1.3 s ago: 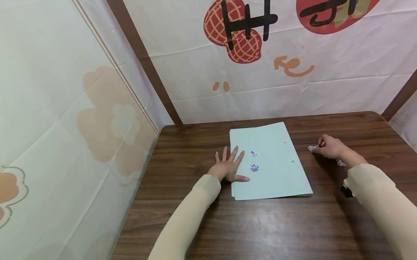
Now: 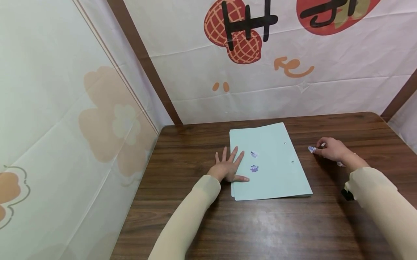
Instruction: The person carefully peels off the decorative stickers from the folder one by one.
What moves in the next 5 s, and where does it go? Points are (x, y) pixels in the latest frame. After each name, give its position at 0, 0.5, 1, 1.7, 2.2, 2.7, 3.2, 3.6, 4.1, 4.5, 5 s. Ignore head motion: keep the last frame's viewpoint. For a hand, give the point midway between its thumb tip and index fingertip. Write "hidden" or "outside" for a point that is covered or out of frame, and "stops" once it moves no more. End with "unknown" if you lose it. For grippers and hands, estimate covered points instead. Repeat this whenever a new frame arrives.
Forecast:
right hand: (306, 150) (302, 149) (304, 149) (287, 142) (269, 146) (253, 150) (245, 153) stops

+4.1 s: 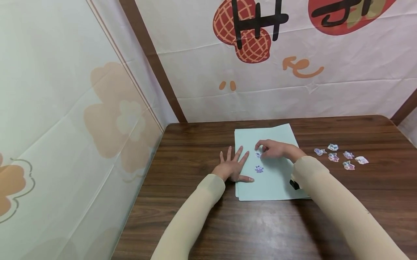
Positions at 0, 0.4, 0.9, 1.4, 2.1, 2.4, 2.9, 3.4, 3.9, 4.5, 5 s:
white and lilac cartoon sticker: (259, 155) (259, 154) (259, 154) (259, 155) (259, 155) (260, 155) (260, 154) (262, 154) (281, 150) (316, 155) (321, 159)
right hand: (249, 153) (249, 152) (249, 151) (249, 152) (250, 150) (250, 150) (251, 149) (254, 150) (273, 146) (307, 150) (313, 157)

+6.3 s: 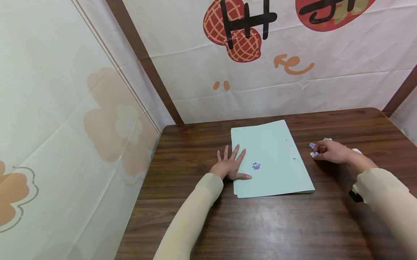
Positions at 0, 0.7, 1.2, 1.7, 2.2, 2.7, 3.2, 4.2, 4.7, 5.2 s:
right hand: (305, 155) (308, 156) (309, 157) (311, 156) (308, 158) (308, 157) (296, 150) (250, 159) (248, 161) (248, 163)

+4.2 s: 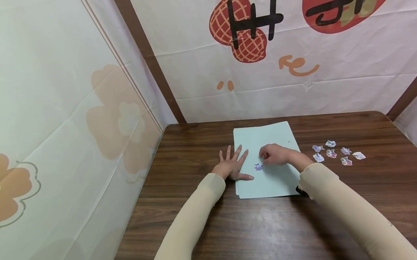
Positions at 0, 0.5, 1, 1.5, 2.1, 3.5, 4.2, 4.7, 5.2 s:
purple cartoon sticker: (258, 167) (258, 167) (258, 166) (258, 167) (259, 167) (259, 167) (259, 167) (260, 165) (279, 158)
right hand: (253, 159) (251, 162) (251, 163) (250, 163) (249, 163) (250, 163) (251, 162) (252, 159) (272, 154)

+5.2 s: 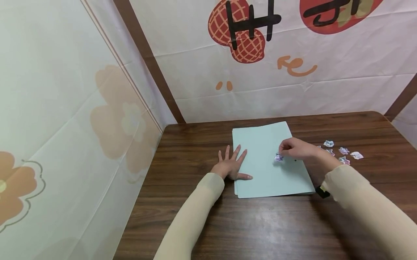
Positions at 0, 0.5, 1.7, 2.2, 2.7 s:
purple cartoon sticker: (278, 157) (310, 157) (333, 162) (332, 164) hidden
right hand: (271, 153) (303, 153) (326, 159) (323, 162) unknown

